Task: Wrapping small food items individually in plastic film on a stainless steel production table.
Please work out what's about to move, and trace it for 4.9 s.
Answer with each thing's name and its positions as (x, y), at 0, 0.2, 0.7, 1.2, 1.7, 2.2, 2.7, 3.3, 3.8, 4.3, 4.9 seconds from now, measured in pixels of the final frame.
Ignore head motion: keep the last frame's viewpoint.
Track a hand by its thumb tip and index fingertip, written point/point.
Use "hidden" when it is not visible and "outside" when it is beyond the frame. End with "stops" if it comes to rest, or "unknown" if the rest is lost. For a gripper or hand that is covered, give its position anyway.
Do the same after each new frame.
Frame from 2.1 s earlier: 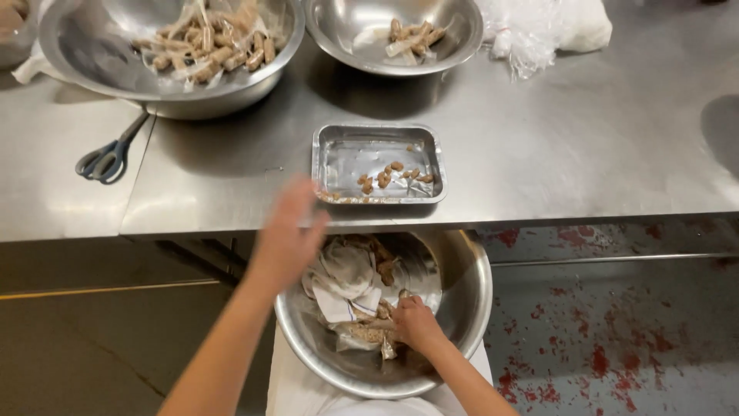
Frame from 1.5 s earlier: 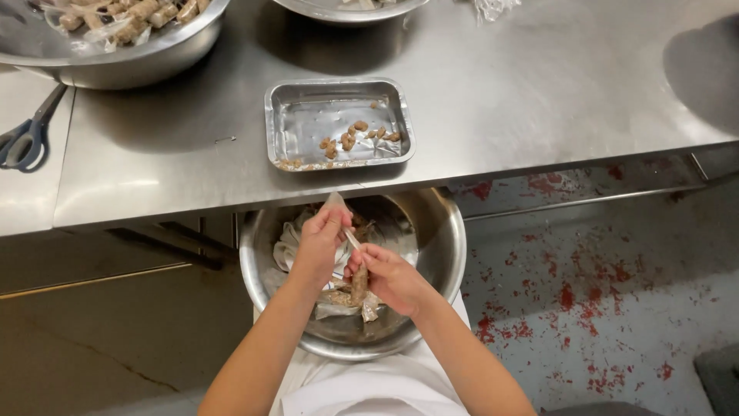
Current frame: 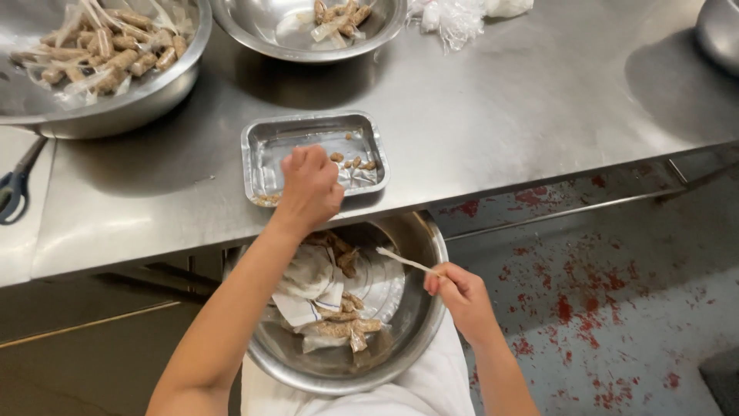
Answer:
white cloth with blue stripe: (307, 283) (307, 283) (307, 283) (307, 283) (307, 283) (307, 283) (307, 283) (307, 283) (307, 283) (307, 283) (328, 288)
open safety pin: (206, 179) (206, 179) (206, 179) (205, 203) (204, 227) hidden hidden (183, 218) stops
plastic-wrapped brown food roll: (446, 284) (418, 283) (349, 261) (332, 304) (348, 274) (335, 293) (342, 306) (345, 314) (346, 334) (357, 316) (354, 305)
left hand: (332, 181)/(326, 181) (349, 198)/(359, 164) (360, 285)/(370, 306) (208, 189)/(212, 195) (208, 254)/(198, 231) (314, 285)/(321, 289) (230, 202)/(235, 204) (341, 316)/(342, 313) (342, 335)/(350, 333) (350, 311)/(354, 312) (343, 309)/(348, 281)
right hand: (439, 279)/(431, 294) (413, 274)/(405, 282) (368, 252)/(361, 253) (345, 293)/(344, 290) (372, 262)/(368, 264) (350, 279)/(350, 287) (358, 294)/(355, 296) (347, 312)/(345, 309) (348, 331)/(351, 333) (363, 313)/(355, 308) (362, 296)/(354, 302)

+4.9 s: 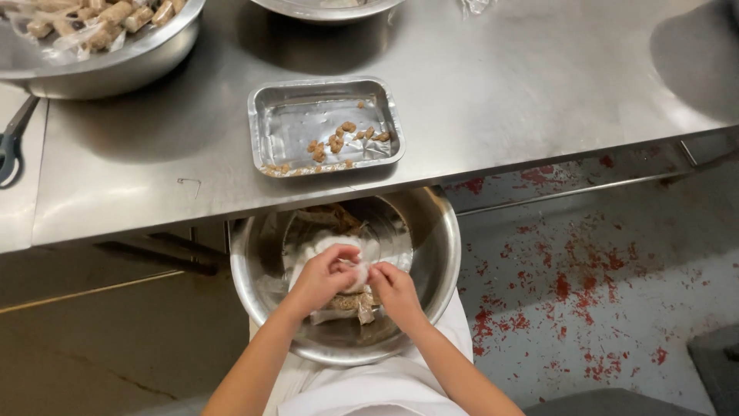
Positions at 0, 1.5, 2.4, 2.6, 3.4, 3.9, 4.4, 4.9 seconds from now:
white cloth with blue stripe: (342, 259) (291, 254) stops
plastic-wrapped brown food roll: hidden (337, 232) (363, 289) (370, 291) (355, 268) (351, 269) (355, 280) (346, 282)
left hand: (354, 281)/(359, 253) (347, 240)/(351, 241) (339, 289)/(351, 283) (358, 286)/(355, 291) (348, 264)/(359, 265) (350, 256)/(356, 262) (348, 286)/(346, 286) (347, 293)/(354, 290)
right hand: (373, 268)/(365, 274) (350, 236)/(343, 243) (363, 283)/(368, 299) (376, 290)/(387, 299) (363, 268)/(363, 270) (348, 270)/(350, 267) (357, 279)/(355, 272) (355, 298)/(352, 298)

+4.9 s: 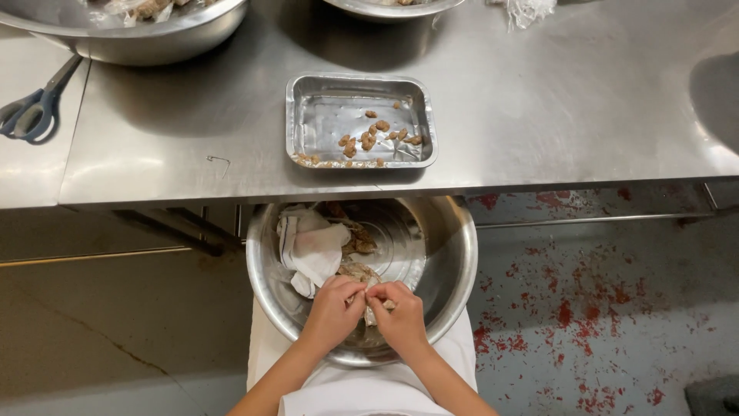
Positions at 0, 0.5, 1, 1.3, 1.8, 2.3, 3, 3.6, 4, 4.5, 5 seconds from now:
white cloth with blue stripe: (312, 247) (312, 247) (314, 241) (339, 256) (320, 261) stops
plastic-wrapped brown food roll: (364, 281) (378, 282) (367, 269) (348, 277) (338, 252) hidden hidden hidden hidden hidden hidden
plastic-wrapped brown food roll: hidden hidden hidden hidden hidden (361, 247) (378, 297) (414, 294) (526, 297) (386, 252) (374, 284)
left hand: (363, 293)/(369, 290) (365, 278)/(373, 282) (345, 253)/(344, 248) (342, 260)/(342, 264) (347, 276)/(332, 236) (332, 237)/(332, 225) (327, 213)/(336, 219) (383, 287)/(378, 285) (357, 156)/(360, 142) (381, 265)/(390, 282) (363, 259)/(367, 273)
right hand: (371, 298)/(368, 297) (379, 281)/(370, 281) (374, 267)/(363, 271) (348, 276)/(346, 283) (353, 236)/(343, 233) (368, 223)/(364, 236) (367, 275)/(359, 282) (391, 286)/(390, 295) (482, 270)/(466, 284) (383, 245)/(380, 247) (375, 270)/(374, 271)

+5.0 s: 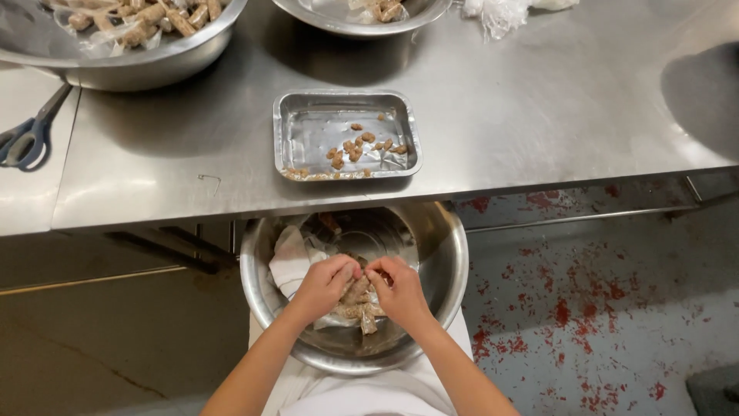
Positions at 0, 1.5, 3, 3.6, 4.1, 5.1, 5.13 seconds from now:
plastic-wrapped brown food roll: (359, 284) (353, 304) outside hidden hidden hidden hidden
plastic-wrapped brown food roll: hidden (329, 223) hidden (356, 298) (371, 304) (469, 293) (465, 286)
left hand: (353, 264)/(359, 278) (340, 263)/(339, 258) (300, 242)/(308, 225) (345, 235)/(356, 247) (320, 256)/(318, 231) (334, 182)/(353, 149) (332, 183)/(352, 149)
right hand: (366, 274)/(366, 276) (353, 281)/(345, 286) (315, 232)/(318, 230) (355, 264)/(347, 270) (364, 282)/(360, 293) (460, 279)/(446, 288) (457, 276)/(443, 284)

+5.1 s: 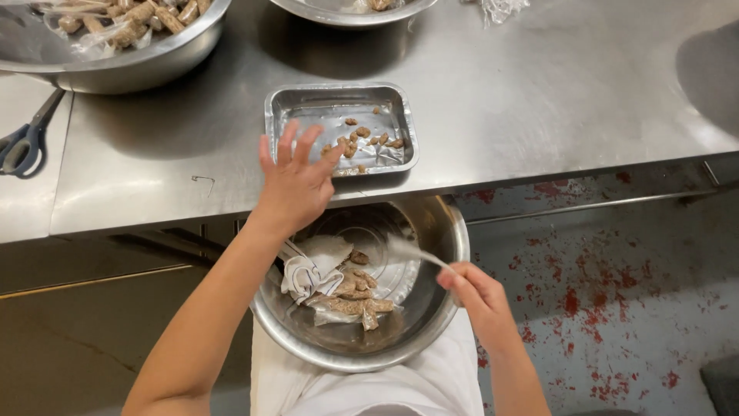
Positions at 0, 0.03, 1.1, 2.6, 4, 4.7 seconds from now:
white cloth with blue stripe: (314, 268) (314, 268) (314, 268) (321, 273) (327, 256) (327, 256)
plastic-wrapped brown food roll: (458, 291) (455, 284) (368, 279) (358, 294) hidden hidden
plastic-wrapped brown food roll: hidden hidden hidden hidden (399, 258) (360, 312)
left hand: (323, 180)/(340, 146) (321, 182)/(338, 146) (365, 277)/(362, 269) (353, 294)/(347, 273) (373, 284)/(371, 280) (321, 221)/(330, 240)
right hand: (451, 277)/(437, 286) (448, 274)/(435, 282) (368, 272)/(370, 269) (359, 285)/(353, 288) (406, 247)/(401, 233) (360, 284)/(356, 293)

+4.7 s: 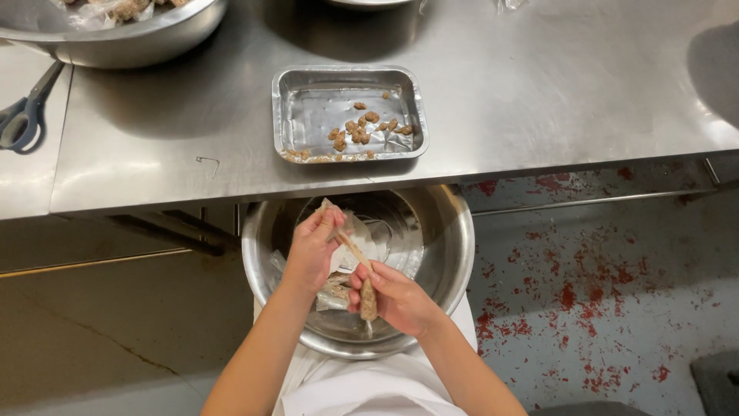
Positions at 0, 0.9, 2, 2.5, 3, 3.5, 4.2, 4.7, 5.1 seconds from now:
white cloth with blue stripe: (358, 245) (358, 245) (358, 245) (358, 245) (358, 245) (358, 245) (366, 242) (320, 241) (320, 241)
plastic-wrapped brown food roll: (368, 299) (382, 284) (357, 244) (375, 268) (372, 298) (378, 294) (363, 261) (355, 268) hidden
left hand: (330, 206)/(339, 225) (372, 277)/(372, 269) (362, 257)/(370, 265) (376, 270)/(373, 259) (365, 292)/(367, 287) (379, 266)/(379, 263) (355, 246)/(354, 238) (366, 296)/(354, 247) (304, 207)/(305, 177)
right hand: (368, 271)/(364, 280) (378, 274)/(375, 285) (381, 239)/(373, 236) (375, 260)/(374, 257) (374, 287)/(371, 282) (380, 278)/(376, 280) (364, 262)/(359, 263) (375, 259)/(364, 258) (375, 310)/(379, 301)

